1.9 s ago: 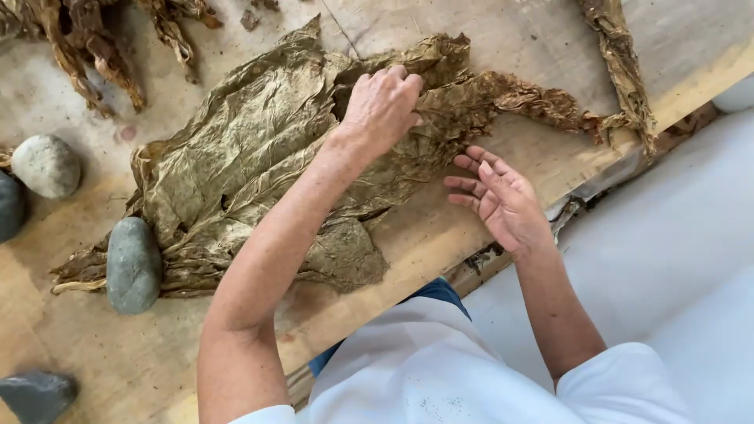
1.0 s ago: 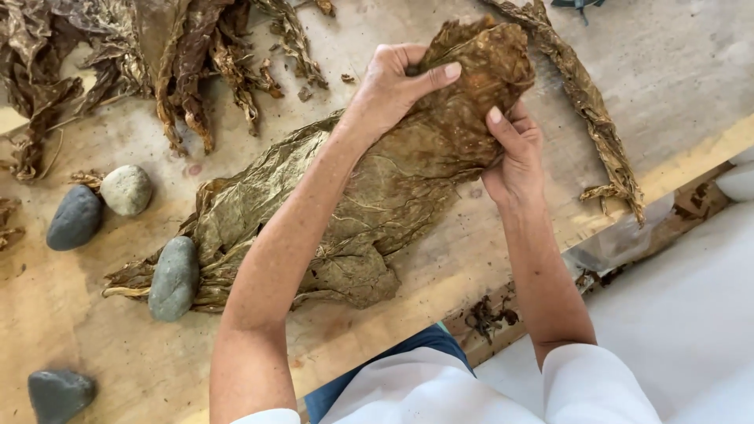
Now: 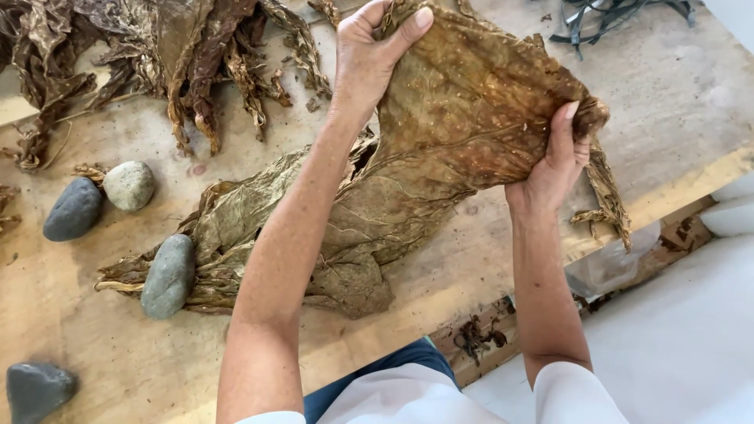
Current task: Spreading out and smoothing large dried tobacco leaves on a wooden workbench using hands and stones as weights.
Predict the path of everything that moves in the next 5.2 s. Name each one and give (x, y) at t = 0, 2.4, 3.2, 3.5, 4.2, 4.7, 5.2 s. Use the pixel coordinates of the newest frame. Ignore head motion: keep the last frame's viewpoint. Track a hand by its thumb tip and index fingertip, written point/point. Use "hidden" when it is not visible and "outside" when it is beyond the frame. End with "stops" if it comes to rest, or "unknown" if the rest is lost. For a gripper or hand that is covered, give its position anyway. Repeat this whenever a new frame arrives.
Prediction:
large dried tobacco leaf: (383, 177) (396, 189) (395, 195) (380, 203) (345, 210) (350, 215) (357, 211)
left hand: (428, 21)/(424, 3) (394, 83)/(380, 89) (388, 95)/(384, 102) (391, 123)/(374, 110) (453, 194)/(465, 181) (482, 237)/(486, 216) (482, 261)/(495, 233)
right hand: (569, 110)/(564, 98) (593, 102)/(598, 82) (588, 123)/(590, 110) (546, 129)/(511, 119) (498, 166)/(484, 161) (478, 125)/(467, 135) (534, 95)/(534, 89)

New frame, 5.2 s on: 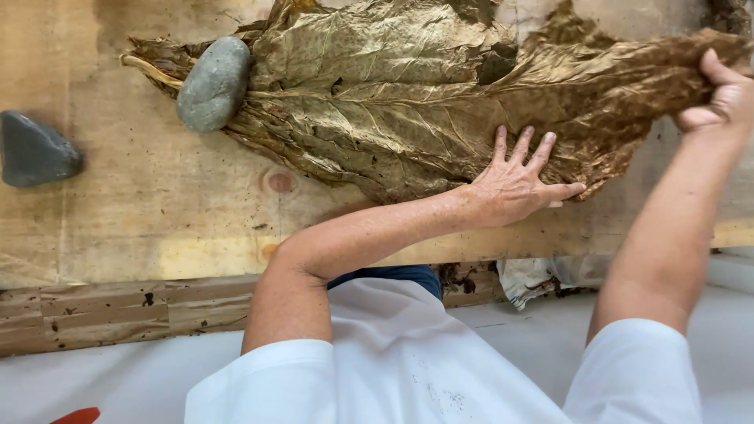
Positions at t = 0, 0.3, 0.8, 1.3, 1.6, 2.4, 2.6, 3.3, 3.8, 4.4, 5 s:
large dried tobacco leaf: (430, 100) (430, 103) (427, 106) (427, 105) (429, 101) (446, 109) (438, 109) (436, 105) (429, 91) (430, 87) (433, 86)
left hand: (558, 203)/(587, 180) (558, 203)/(582, 186) (547, 217)/(576, 200) (530, 230)/(571, 226) (530, 249)/(566, 242) outside outside outside unknown
right hand: (702, 45)/(704, 38) (743, 42)/(742, 46) (569, 13)/(574, 11) outside (492, 109)/(540, 3) (484, 122)/(542, 16) (484, 124)/(541, 17) (456, 73)/(477, 5) (453, 78)/(478, 2) (450, 76)/outside (452, 69)/outside

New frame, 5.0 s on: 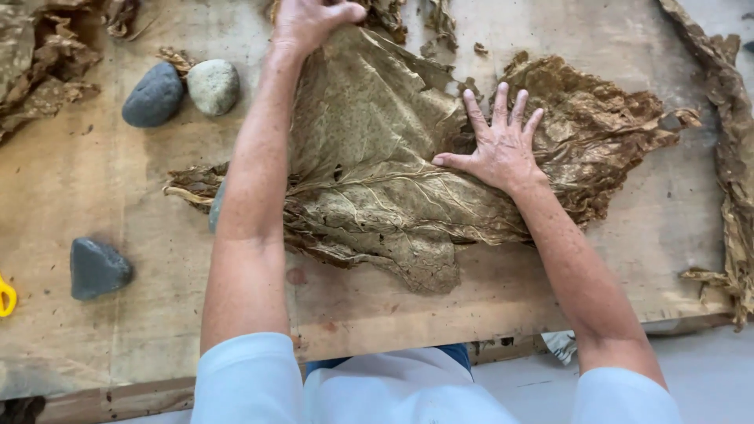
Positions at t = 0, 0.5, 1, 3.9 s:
large dried tobacco leaf: (424, 171) (436, 173) (437, 170) (444, 170)
left hand: (373, 19)/(356, 18) (457, 177)/(471, 120) (524, 99)/(508, 64) unknown
right hand: (437, 160)/(467, 88) (517, 114)/(541, 79) (626, 124)/(649, 127) (663, 107)/(698, 132)

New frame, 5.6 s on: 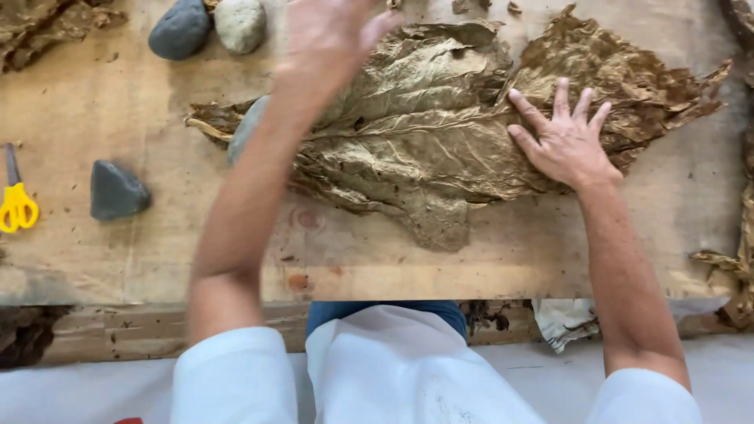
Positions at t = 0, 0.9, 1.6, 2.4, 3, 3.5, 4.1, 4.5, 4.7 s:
large dried tobacco leaf: (459, 124) (395, 137) (395, 137) (395, 137) (395, 137) (395, 137) (400, 177) stops
oblong grey-green stone: (247, 127) (265, 72) (272, 116) (264, 123) (263, 125) (258, 134) stops
round pale speckled stone: (240, 24) (240, 24) (240, 24) (268, 21) (590, 45) hidden hidden hidden hidden
left hand: (393, 24)/(371, 13) (294, 89)/(245, 37) (295, 133)/(269, 89) (288, 145)/(261, 99) (285, 143)/(260, 97) (307, 158)/(280, 111) (392, 213)/(401, 205) (401, 233)/(400, 214) (400, 236)/(396, 221)
right hand: (509, 126)/(509, 89) (363, 122)/(364, 62) (371, 115)/(375, 61) (264, 57)/outside (554, 54)/(617, 15) (500, 194)/(507, 188) (444, 252)/(439, 241) (462, 185)/(475, 165) (492, 169)/(495, 164)

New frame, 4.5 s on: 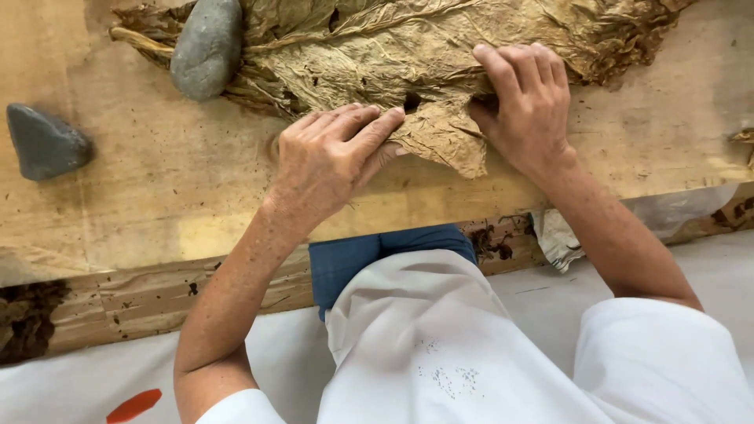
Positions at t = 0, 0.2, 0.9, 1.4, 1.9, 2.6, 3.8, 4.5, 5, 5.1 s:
large dried tobacco leaf: (406, 53) (407, 53) (407, 62) (390, 62) (407, 48) (452, 32) (430, 28) (439, 27) (428, 30) (424, 29)
left hand: (406, 144)/(401, 119) (404, 148)/(398, 130) (401, 167)/(392, 178) (390, 192)/(396, 181) (410, 206)/(405, 187) (509, 64)/(519, 25) (606, 18)/outside (595, 26)/outside (587, 45)/(608, 0) (582, 64)/(606, 3)
right hand: (468, 85)/(484, 52) (505, 56)/(509, 47) (543, 143)/(544, 134) (449, 158)/(438, 151) (438, 166)/(436, 146) (550, 87)/(554, 84) (621, 68)/(623, 73) (585, 84)/(603, 78) (599, 163)/(609, 159) (597, 171)/(606, 165)

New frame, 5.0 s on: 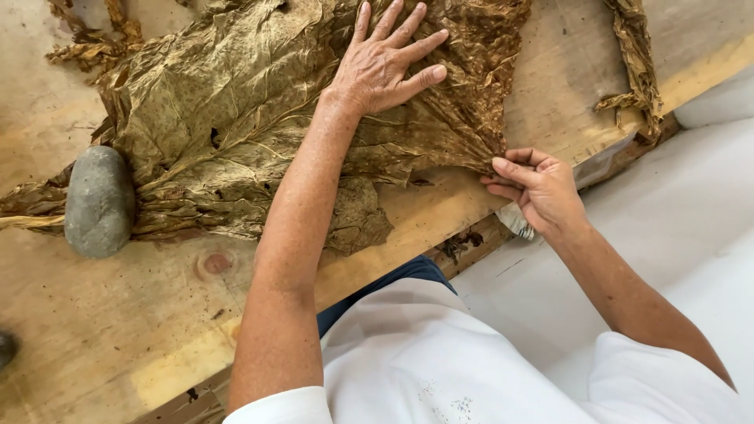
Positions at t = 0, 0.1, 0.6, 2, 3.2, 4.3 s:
large dried tobacco leaf: (295, 118) (291, 119) (307, 117) (313, 107) (321, 114) (308, 112)
left hand: (442, 77)/(447, 29) (444, 94)/(447, 32) (440, 127)/(447, 32) (438, 136)/(451, 40) (498, 177)/(512, 141) (456, 180)/(443, 146)
right hand: (497, 165)/(504, 158) (497, 173)/(504, 164) (440, 74)/outside (464, 15)/outside (442, 53)/(430, 3) (480, 150)/(480, 137)

